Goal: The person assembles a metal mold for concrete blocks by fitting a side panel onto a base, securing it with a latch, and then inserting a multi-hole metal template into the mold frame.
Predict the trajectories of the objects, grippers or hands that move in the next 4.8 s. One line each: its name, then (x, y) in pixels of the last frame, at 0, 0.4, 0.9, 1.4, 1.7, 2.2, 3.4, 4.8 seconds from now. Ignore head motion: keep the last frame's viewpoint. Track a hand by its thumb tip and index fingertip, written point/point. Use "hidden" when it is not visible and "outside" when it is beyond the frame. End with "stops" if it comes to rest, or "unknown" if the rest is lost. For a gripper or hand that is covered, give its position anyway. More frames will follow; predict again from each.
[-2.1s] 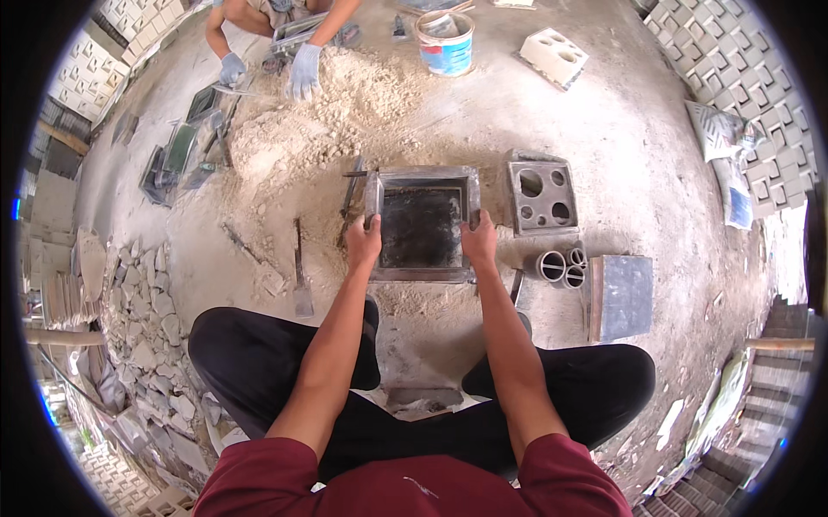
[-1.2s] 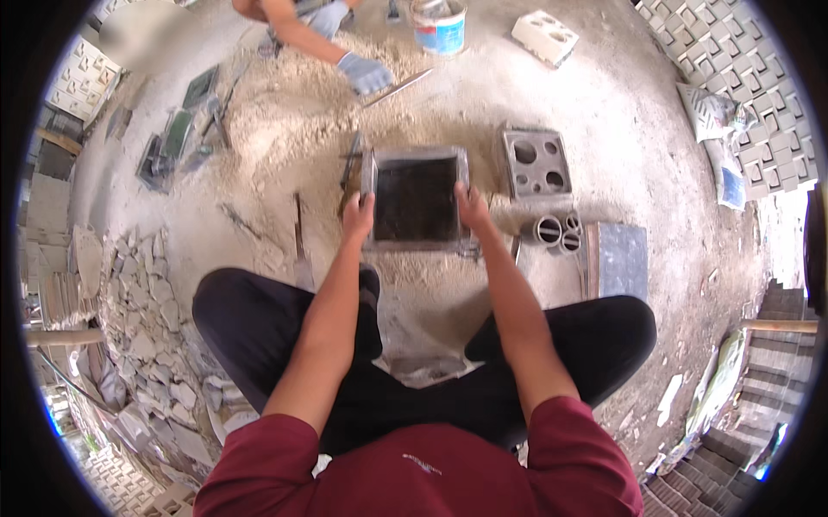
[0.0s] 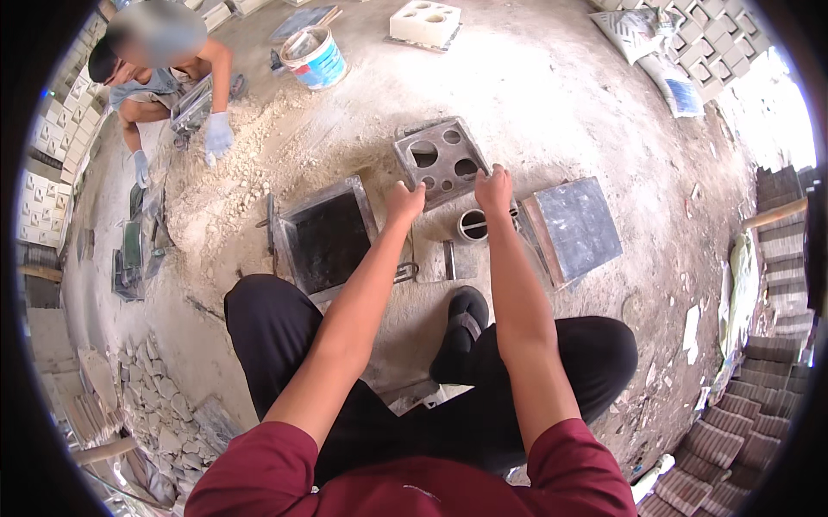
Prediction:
metal template plate with round holes: (442, 162) (440, 162) (404, 184) (328, 239) stops
left hand: (421, 183)/(402, 182) (422, 195)/(408, 197) (378, 219)/(367, 215) (303, 270)/(299, 266) (307, 265)/(300, 261) (348, 239)/(329, 237) (343, 231)/(331, 230) (342, 235)/(331, 235)
right hand: (482, 169)/(491, 169) (475, 173)/(492, 172) (445, 199)/(459, 193) (365, 244)/(385, 234) (366, 243)/(386, 234) (364, 240)/(374, 234) (340, 263)/(355, 261) (343, 265)/(355, 264)

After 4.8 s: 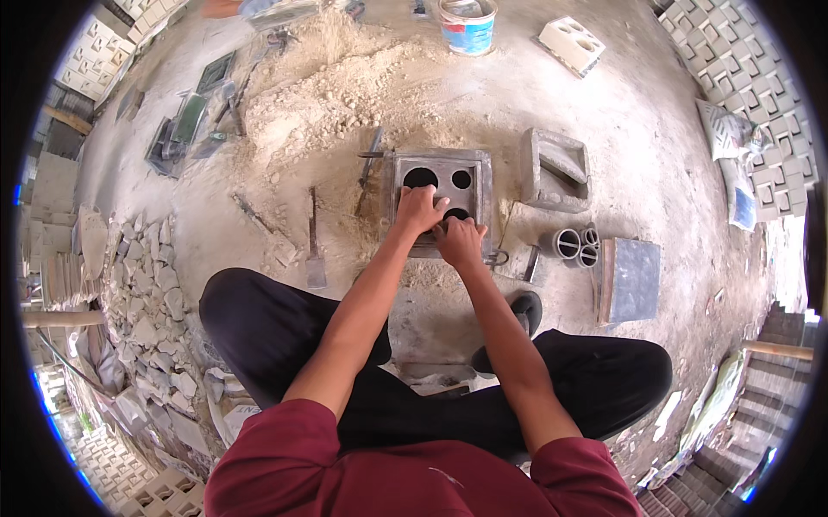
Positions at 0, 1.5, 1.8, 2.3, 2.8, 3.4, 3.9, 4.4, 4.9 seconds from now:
right hand: (435, 228)/(447, 231) (492, 269)/(491, 244) (489, 271)/(493, 249) (495, 259)/(494, 255) (482, 264)/(492, 258) (489, 262)/(492, 248) (486, 271)/(490, 255) (484, 264)/(492, 252) (482, 265)/(487, 260)

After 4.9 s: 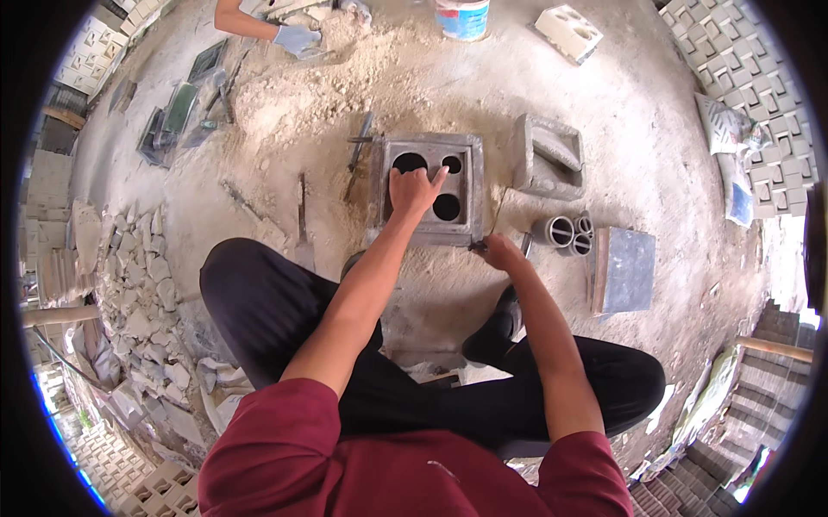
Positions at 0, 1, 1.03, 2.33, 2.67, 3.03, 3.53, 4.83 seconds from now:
right hand: (473, 256)/(478, 251) (473, 256)/(478, 252) (473, 256)/(479, 252) (477, 254)/(484, 253) (476, 256)/(484, 256) (478, 261)/(482, 259) (481, 259)/(482, 258) (462, 195)/(473, 193)

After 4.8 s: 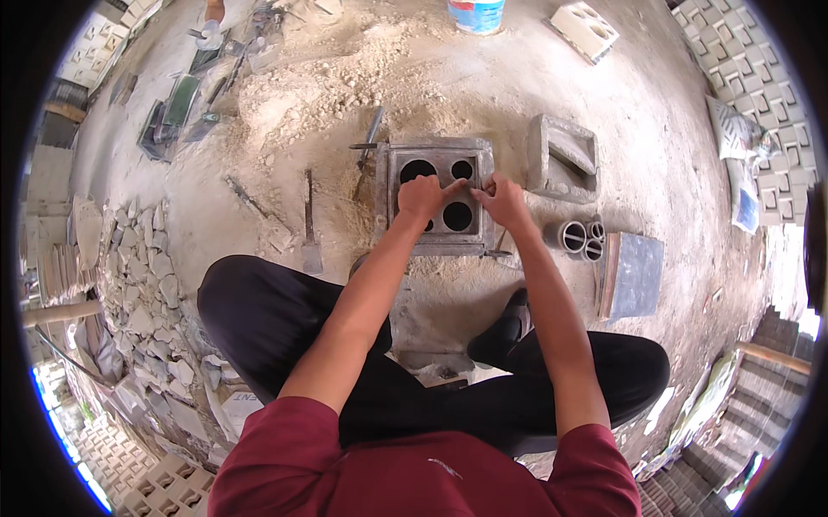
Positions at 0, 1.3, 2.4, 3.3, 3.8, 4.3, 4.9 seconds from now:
right hand: (476, 193)/(488, 191) (362, 149)/(373, 148) (369, 123)/(381, 128) (511, 215)/(512, 212) (496, 251)/(493, 242) (478, 264)/(490, 254) (478, 262)/(489, 251)

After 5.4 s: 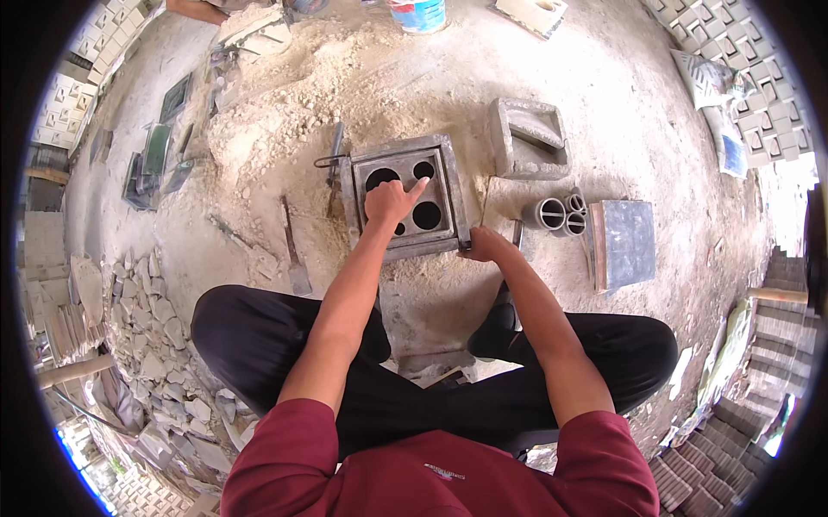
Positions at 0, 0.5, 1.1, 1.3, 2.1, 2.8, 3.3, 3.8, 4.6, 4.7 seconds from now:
left hand: (428, 182)/(396, 202) (419, 179)/(393, 201) (410, 176)/(391, 201) (406, 175)/(389, 201) (403, 177)/(396, 201) (402, 173)/(395, 199) (402, 176)/(396, 201) stops
right hand: (459, 256)/(470, 243) (458, 259)/(469, 246) (455, 257)/(468, 248) (455, 263)/(464, 250) (423, 191)/(421, 186) (425, 195)/(421, 185) (425, 198)/(421, 185) (420, 190)/(418, 183) stops

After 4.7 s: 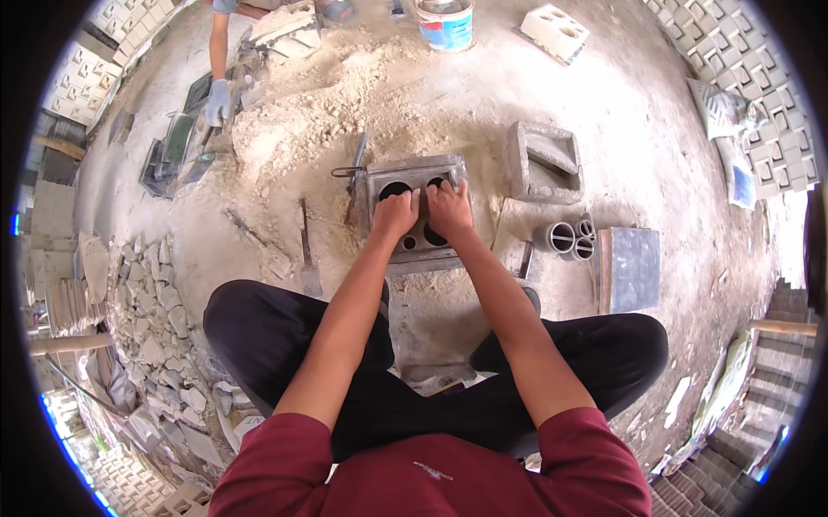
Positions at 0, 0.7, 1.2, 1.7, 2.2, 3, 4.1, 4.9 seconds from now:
right hand: (436, 208)/(435, 195) (436, 210)/(436, 195) (470, 263)/(467, 248) (467, 233)/(477, 245) stops

